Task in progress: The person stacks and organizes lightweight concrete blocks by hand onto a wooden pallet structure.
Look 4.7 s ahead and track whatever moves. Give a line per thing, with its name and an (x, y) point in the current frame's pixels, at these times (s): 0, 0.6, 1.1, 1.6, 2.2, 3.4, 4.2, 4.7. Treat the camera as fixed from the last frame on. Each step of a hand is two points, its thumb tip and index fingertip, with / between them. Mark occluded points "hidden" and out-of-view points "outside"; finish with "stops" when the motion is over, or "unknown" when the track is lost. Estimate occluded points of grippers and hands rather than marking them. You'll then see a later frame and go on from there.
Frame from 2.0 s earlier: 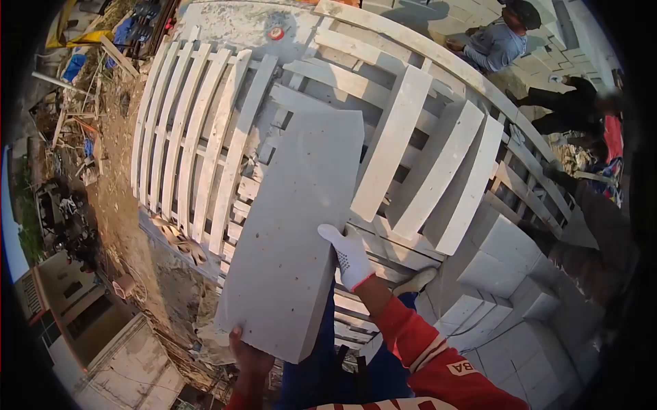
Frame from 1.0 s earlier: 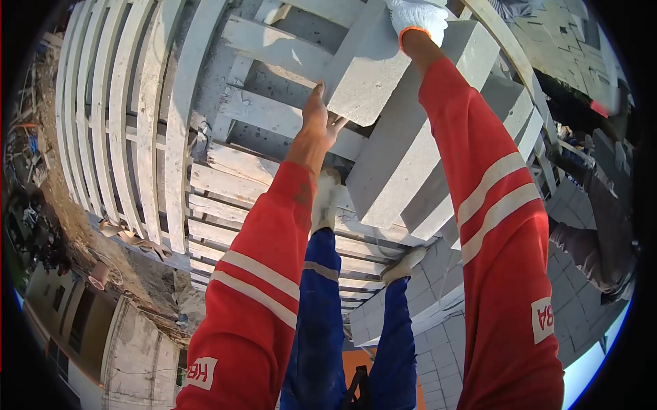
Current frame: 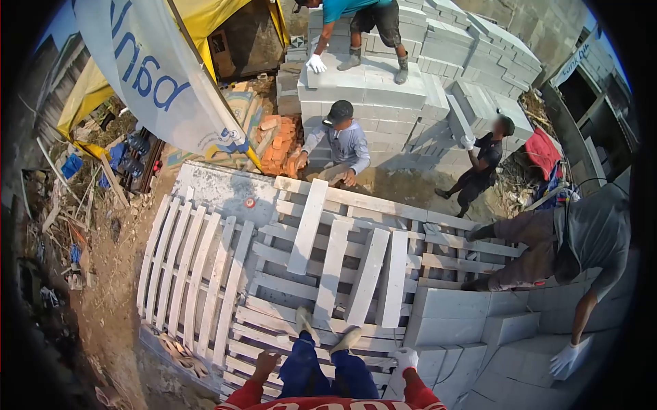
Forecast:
right hand: (396, 353)/(398, 352) (425, 380)/(424, 380) (376, 398)/(375, 396) (359, 409)/(360, 409) outside outside outside outside

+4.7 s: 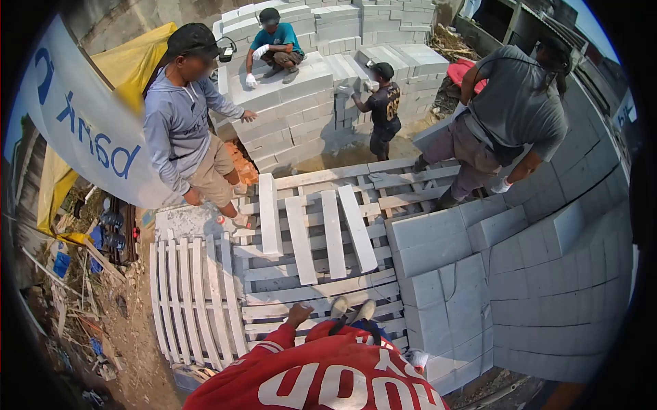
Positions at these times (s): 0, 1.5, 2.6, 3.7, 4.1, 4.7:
left hand: (313, 308)/(310, 309) (324, 292)/(323, 289) (365, 326)/(357, 326) (352, 303)/(350, 302) (315, 319)/(313, 318) (414, 318)/(412, 316)
right hand: (410, 348)/(409, 348) (402, 370)/(400, 368) (461, 343)/(461, 345) (435, 368)/(433, 366) (428, 371)/(425, 370) (444, 313)/(447, 317)

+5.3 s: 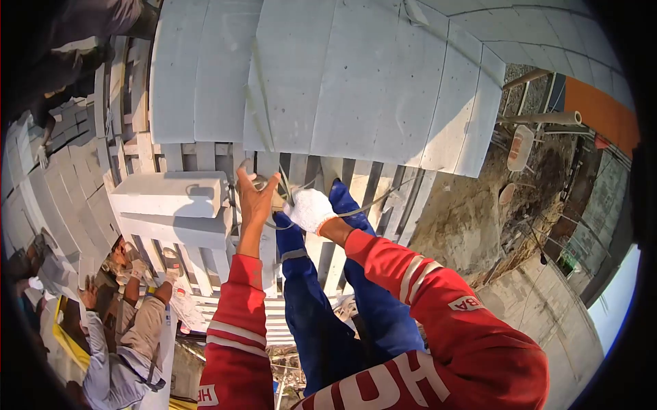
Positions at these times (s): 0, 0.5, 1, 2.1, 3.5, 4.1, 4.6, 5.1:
light grey concrete block: (289, 72) (289, 72) (289, 72) (290, 69) (275, 118) (288, 119) stops
pale green plastic strap: (282, 179) (204, 182) (240, 133) (240, 133) (240, 133) (244, 204) (162, 200) (162, 200)
left hand: (276, 178)/(251, 166) (208, 203)/(187, 192) (270, 167)/(266, 167) (237, 144)/(249, 127) (248, 209)/(264, 195) (265, 235)/(269, 240) (254, 220)/(249, 222) (270, 205)/(289, 194)
right hand: (287, 204)/(296, 201) (294, 239)/(300, 229) (342, 78)/(353, 61) (338, 61)/(344, 40) (265, 137)/(309, 129) (265, 144)/(310, 128) (264, 144)/(309, 128) (255, 80)/(308, 53)

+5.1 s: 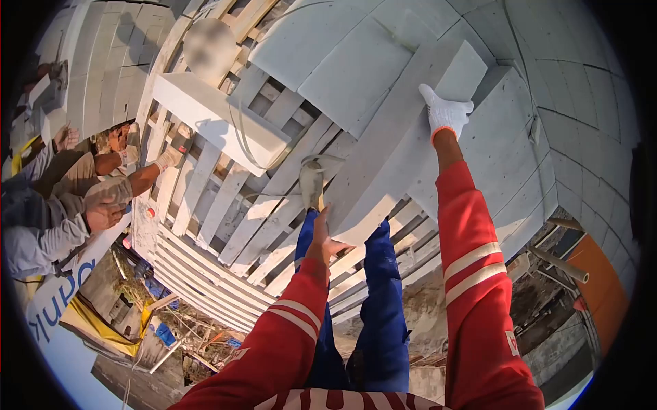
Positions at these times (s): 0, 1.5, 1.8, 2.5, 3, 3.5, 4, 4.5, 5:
light grey concrete block: (402, 143) (403, 342) (419, 338) (399, 316) (260, 316) (63, 223) (47, 197) (64, 183) hidden
left hand: (328, 204)/(349, 205) (299, 344)/(295, 325) (312, 342)/(301, 315) (272, 351)/(263, 319) (163, 311)/(175, 286) (130, 314)/(141, 294) (129, 309)/(143, 287) (92, 276)/(110, 261) (164, 136)/(200, 116)
right hand: (422, 93)/(470, 109) (510, 329)/(487, 305) (514, 339)/(493, 313) (504, 301)/(476, 278) (450, 322)/(420, 265) unknown

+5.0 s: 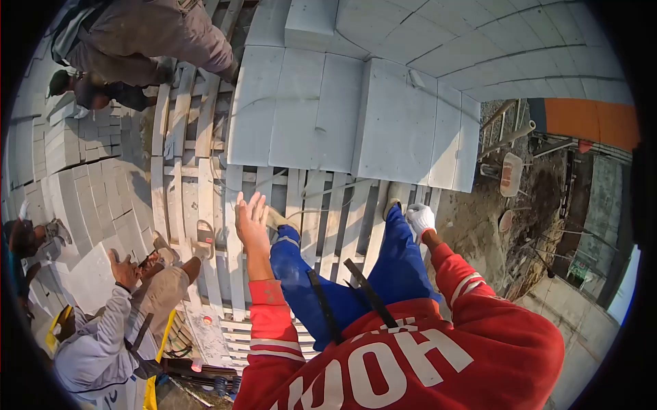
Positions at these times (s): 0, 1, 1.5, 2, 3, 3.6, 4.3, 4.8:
light grey concrete block: (384, 120) (393, 123) (378, 188) (365, 216) (151, 289) (140, 291) hidden hidden
light grey concrete block: (416, 128) (416, 128) (416, 128) (416, 128) (416, 128) (416, 128) (416, 128) (431, 133)
left hand: (239, 205)/(242, 197) (379, 170)/(368, 167) (380, 231)/(369, 230) (349, 265)/(341, 267) (241, 357)/(245, 330) (186, 330)/(193, 312) (382, 178)/(387, 175) (413, 175)/(412, 165)
right hand: (407, 210)/(407, 210) (419, 174)/(414, 176) (406, 151)/(394, 154) (388, 165)/(372, 172) (99, 279)/(115, 244) (202, 228)/(210, 217) (422, 218)/(421, 217) (442, 201)/(437, 202)

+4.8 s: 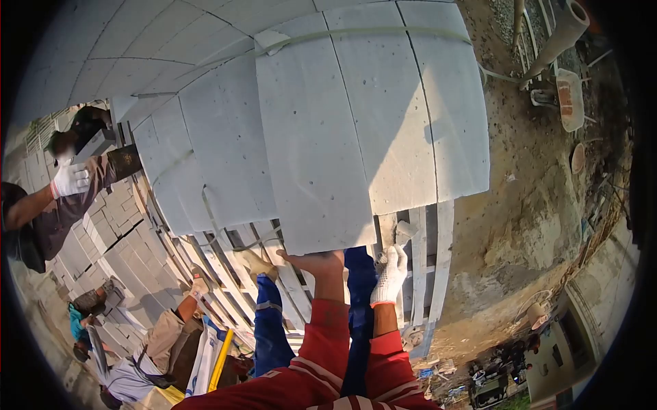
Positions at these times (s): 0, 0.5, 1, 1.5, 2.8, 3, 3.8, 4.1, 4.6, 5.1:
light grey concrete block: (313, 138) (265, 213) (258, 313) (165, 340) hidden hidden hidden hidden hidden hidden
light grey concrete block: (385, 108) (385, 108) (385, 108) (385, 108) (385, 108) (385, 108) (405, 134) (392, 135) (266, 298) (183, 337)
left hand: (282, 243)/(295, 215) (262, 300)/(268, 281) (225, 366)/(231, 358) (199, 399)/(209, 386) (206, 301)/(219, 289) (331, 231)/(349, 230) (371, 222)/(382, 203) (367, 236)/(363, 224) (273, 350)/(266, 336) (226, 390)/(230, 376)
right hand: (393, 248)/(392, 244) (362, 142)/(367, 151) (278, 253)/(278, 248) (119, 322)/(127, 309) (345, 255)/(343, 257) (429, 208)/(419, 208) (444, 208)/(439, 205) (471, 156)/(441, 156) (344, 232)/(338, 225) (168, 307)/(180, 295)

